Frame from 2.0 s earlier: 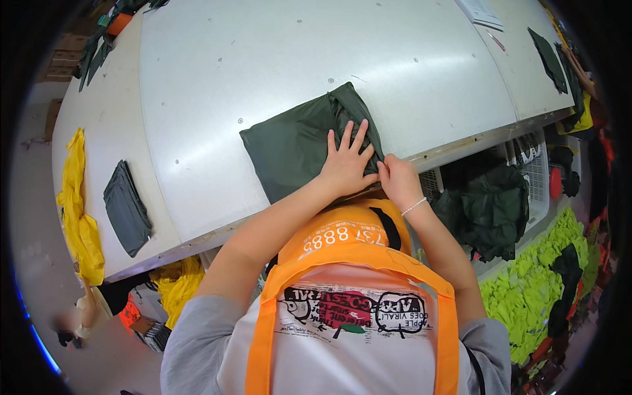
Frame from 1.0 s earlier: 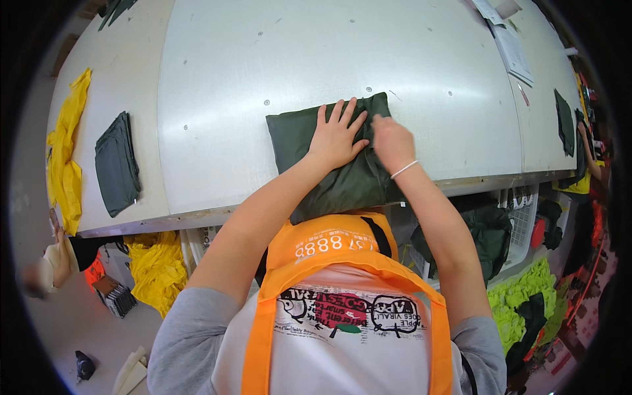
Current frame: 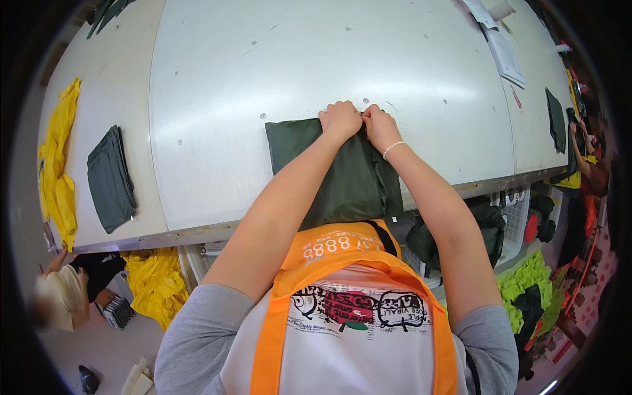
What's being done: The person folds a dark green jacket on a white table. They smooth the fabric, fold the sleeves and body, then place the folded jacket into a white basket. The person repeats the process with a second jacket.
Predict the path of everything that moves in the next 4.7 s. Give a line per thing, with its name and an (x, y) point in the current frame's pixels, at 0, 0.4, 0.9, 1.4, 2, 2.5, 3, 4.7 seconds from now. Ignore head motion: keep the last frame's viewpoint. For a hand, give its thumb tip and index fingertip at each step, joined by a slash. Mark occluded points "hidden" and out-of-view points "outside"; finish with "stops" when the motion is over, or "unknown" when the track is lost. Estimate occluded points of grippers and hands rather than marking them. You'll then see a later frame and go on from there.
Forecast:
dark green jacket pouch with POSEIDON label: (334, 170) (336, 168) (357, 191) (334, 206) (249, 264) hidden hidden hidden
dark green hooded jacket: (482, 229) (482, 229) (482, 229) (482, 229) (482, 229) (482, 229) (525, 220) (544, 257)
left hand: (356, 115)/(352, 114) (354, 114)/(352, 115) (370, 197)/(355, 177) (326, 249)/(300, 259) (274, 317)/(271, 321) (348, 220)/(340, 207) (462, 160)/(470, 142) (458, 218)/(451, 232)
right hand: (364, 118)/(367, 119) (379, 218)/(383, 215) (421, 184)/(402, 185) (376, 193)/(372, 170) (333, 269)/(331, 258) (396, 220)/(394, 221) (484, 224)/(489, 222) (515, 260)/(513, 254)

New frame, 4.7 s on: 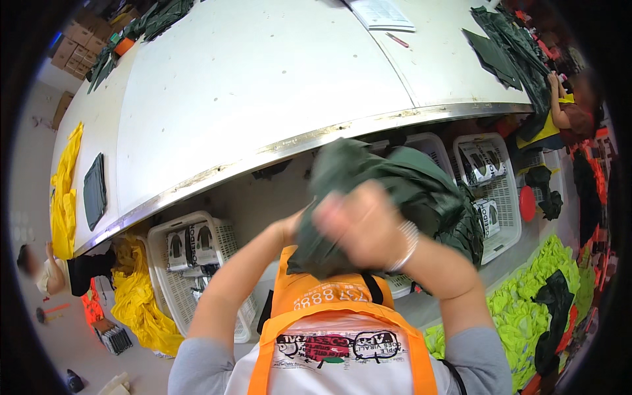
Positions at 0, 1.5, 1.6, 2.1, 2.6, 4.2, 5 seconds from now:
dark green hooded jacket: (380, 202) (318, 172) (331, 147) (225, 162) (196, 138) (150, 161) (192, 86)
left hand: (316, 208)/(332, 231) (161, 159)/(168, 150) (155, 150)/(144, 134) (134, 143)/(124, 121) (107, 161)/(95, 134) (41, 178)/(44, 181) (171, 115)/(164, 129)
right hand: (315, 229)/(318, 221) (501, 74)/(495, 67) (567, 110)/(563, 91) (392, 133)/(389, 134) (266, 12)/(252, 31) unknown

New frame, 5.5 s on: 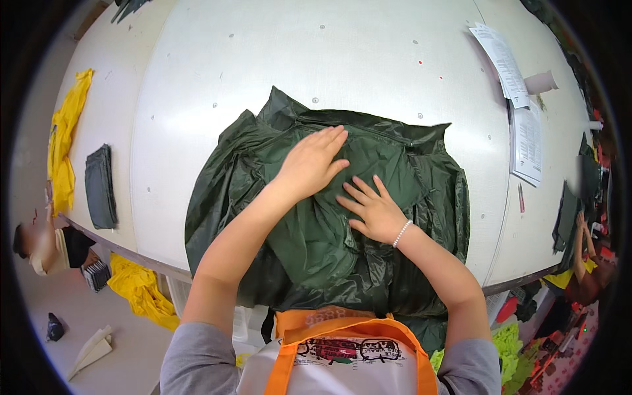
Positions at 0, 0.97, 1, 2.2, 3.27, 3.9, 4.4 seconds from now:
dark green hooded jacket: (331, 212) (340, 217) (340, 217) (329, 217) (320, 214) (320, 217) (314, 212)
pink thread snips: (521, 197) (504, 170) (491, 166) (348, 206) (357, 149) (360, 146) (388, 144)
left hand: (336, 156)/(335, 132) (342, 157)/(339, 143) (343, 157)/(340, 144) (346, 149)/(343, 148) (345, 148)/(345, 146) (345, 145)/(344, 144) (308, 225)/(301, 224)
right hand: (353, 219)/(347, 199) (497, 169)/(497, 163) (486, 165)/(486, 157) (350, 212)/(354, 200) (358, 151)/(364, 148) (358, 149)/(364, 146) (384, 149)/(385, 141)

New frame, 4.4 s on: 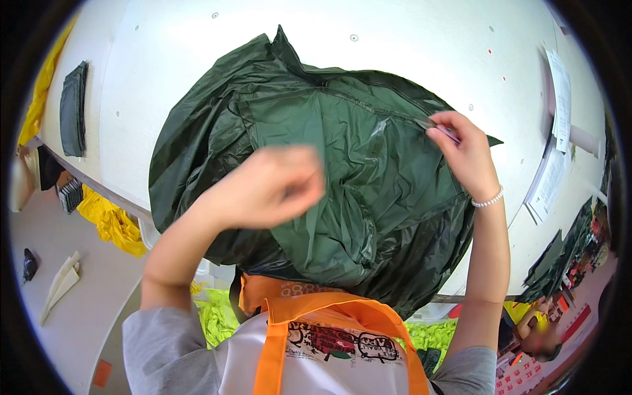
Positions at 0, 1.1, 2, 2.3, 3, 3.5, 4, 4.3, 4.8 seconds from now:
pink thread snips: (439, 129) (440, 103) (433, 114) (434, 115) (435, 118) (408, 102) (428, 102) (473, 136) (463, 183)
left hand: (309, 197)/(300, 195) (402, 116)/(398, 100) (397, 89)/(395, 89) (390, 96)/(392, 91) (371, 100)/(372, 99) (373, 69)/(371, 66) (215, 264)/(214, 260) (234, 292)/(230, 284) (356, 96)/(361, 82)
right hand: (430, 131)/(433, 122) (410, 99)/(410, 102) (415, 119)/(424, 118) (415, 122)/(425, 118) (408, 127)/(419, 120) (392, 115)/(407, 110) (397, 103)/(408, 97) (447, 121)/(453, 117) (427, 141)/(429, 136)

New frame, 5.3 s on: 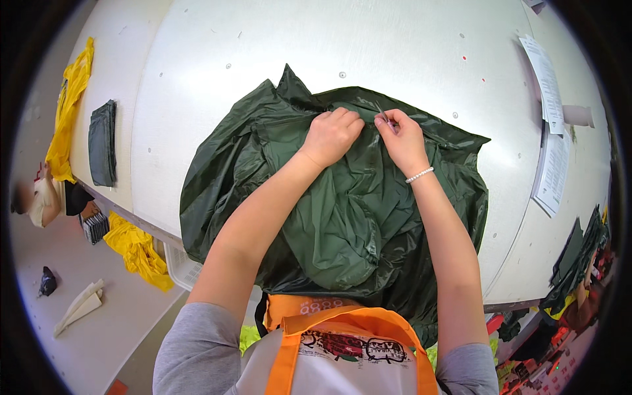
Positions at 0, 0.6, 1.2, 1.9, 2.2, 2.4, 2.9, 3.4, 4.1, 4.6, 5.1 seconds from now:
dark green hooded jacket: (336, 197) (336, 195) (337, 194) (336, 196) (333, 195) (333, 195) (349, 209) (341, 242) (333, 219) (327, 227) (322, 217)
pink thread snips: (386, 119) (396, 115) (391, 121) (357, 122) (372, 122) (433, 141) (502, 216) (502, 227) stops
left hand: (356, 127)/(358, 123) (357, 129)/(363, 124) (349, 108)/(347, 108) (342, 106)/(340, 105) (306, 134)/(306, 136) (244, 258)/(234, 259) (299, 260)/(299, 252) (323, 274)/(347, 253) (355, 274)/(362, 264) (315, 228)/(318, 217) (342, 250)/(347, 242)
right hand: (377, 119)/(380, 121) (383, 117)/(383, 119) (380, 121)/(385, 117) (357, 125)/(365, 124) (369, 126)/(376, 120) (431, 146)/(435, 138) (502, 214)/(508, 214) (403, 231)/(387, 215) (350, 207)/(353, 204) (424, 252)/(420, 241) (431, 220)/(434, 220)

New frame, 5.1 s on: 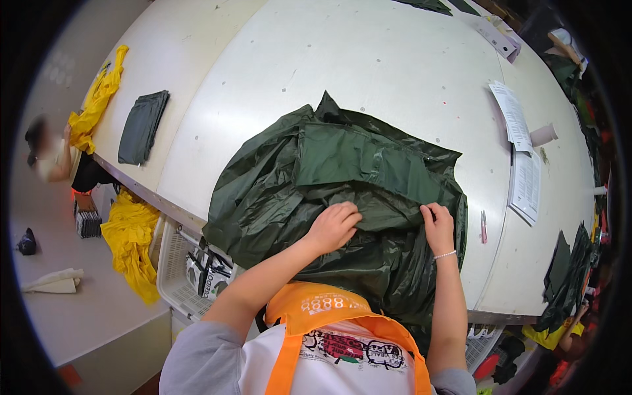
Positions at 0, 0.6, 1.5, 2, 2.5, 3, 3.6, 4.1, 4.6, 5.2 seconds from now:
dark green hooded jacket: (341, 202) (352, 198) (366, 203) (368, 202) (361, 208) (369, 208) (351, 206) stops
left hand: (355, 231)/(361, 218) (373, 221)/(381, 214) (365, 190)/(366, 179) (359, 190)/(361, 177) (335, 187)/(329, 172) (328, 130)/(316, 133) (356, 225)/(359, 202) (310, 175)/(301, 164) (364, 196)/(377, 185) (363, 200)/(376, 190)
right hand: (424, 208)/(427, 211) (436, 180)/(436, 189) (428, 177)/(426, 186) (441, 175)/(440, 184) (408, 195)/(424, 182) (367, 228)/(370, 220) (362, 213)/(366, 195) (427, 208)/(434, 204) (371, 216)/(377, 192) (385, 225)/(387, 206)

